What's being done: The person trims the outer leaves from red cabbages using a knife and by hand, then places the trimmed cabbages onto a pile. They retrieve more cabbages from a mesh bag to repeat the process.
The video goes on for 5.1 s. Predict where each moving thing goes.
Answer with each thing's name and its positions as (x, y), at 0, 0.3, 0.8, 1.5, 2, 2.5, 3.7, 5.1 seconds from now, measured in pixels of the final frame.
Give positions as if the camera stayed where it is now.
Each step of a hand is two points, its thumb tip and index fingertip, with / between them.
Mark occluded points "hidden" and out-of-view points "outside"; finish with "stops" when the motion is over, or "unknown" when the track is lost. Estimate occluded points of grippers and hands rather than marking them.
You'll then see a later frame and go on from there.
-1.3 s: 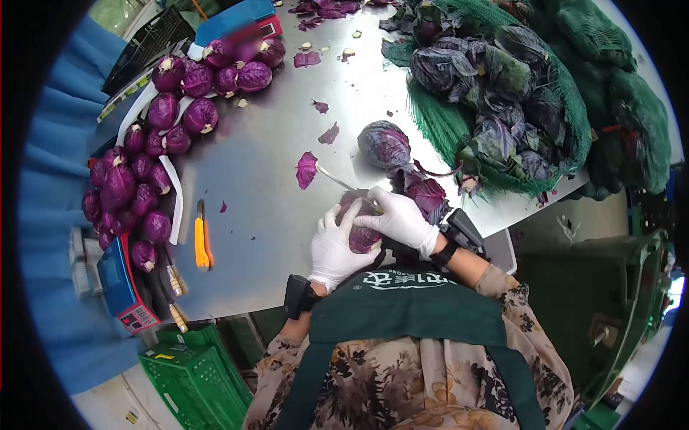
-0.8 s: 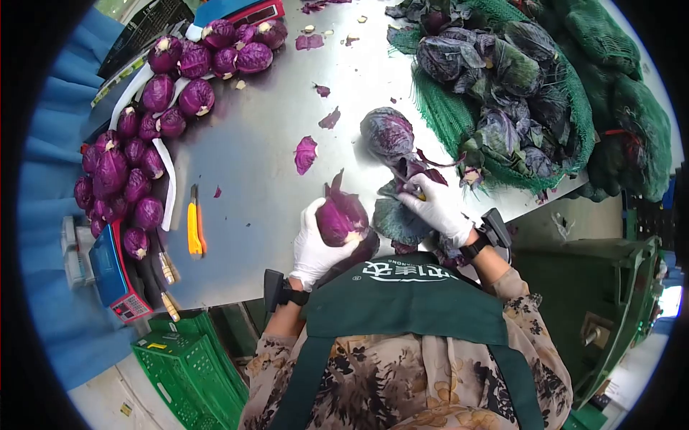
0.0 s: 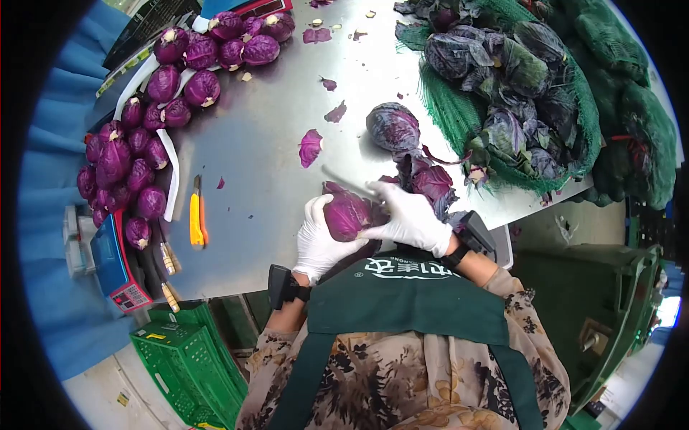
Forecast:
red cabbage: (348, 215) (344, 217) (340, 224) (341, 189) (349, 213) (354, 203) (346, 202) (355, 192)
curved knife with yellowish handle: (361, 191) (350, 208) (359, 203) (375, 190) (391, 177) (394, 166) (396, 163) (387, 173)
left hand: (363, 239)/(327, 197) (363, 240)/(327, 198) (349, 233)/(325, 203) (292, 186)/(334, 176) (326, 238)/(338, 165) (350, 247)/(336, 155) (342, 246)/(337, 156) (372, 224)/(330, 157)
right hand: (366, 232)/(373, 188) (368, 223)/(363, 198) (374, 213)/(369, 203) (385, 202)/(383, 161) (380, 231)/(371, 169) (384, 213)/(372, 170) (387, 202)/(377, 173) (390, 187)/(395, 179)

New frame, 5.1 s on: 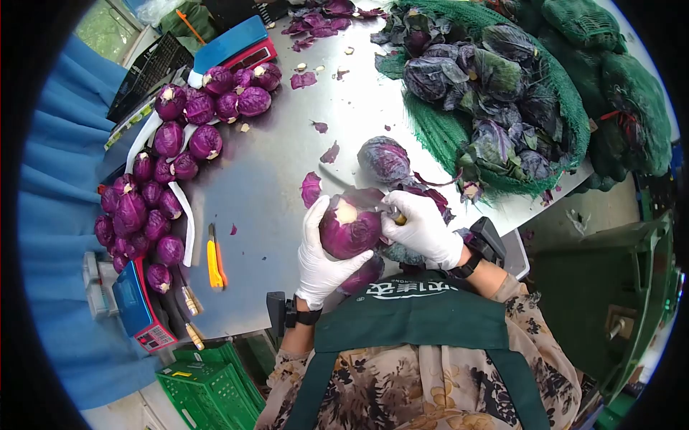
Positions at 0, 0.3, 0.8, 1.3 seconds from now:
red cabbage: (350, 227) (355, 236) (342, 227) (309, 212)
curved knife with yellowish handle: (377, 205) (412, 164) (369, 199) (412, 199)
left hand: (370, 253)/(323, 198) (369, 264)/(330, 204) (365, 256)/(315, 201) (282, 224)/(302, 196)
right hand: (381, 218)/(385, 209) (402, 190)/(405, 185) (374, 231)/(375, 209) (393, 216)/(398, 188)

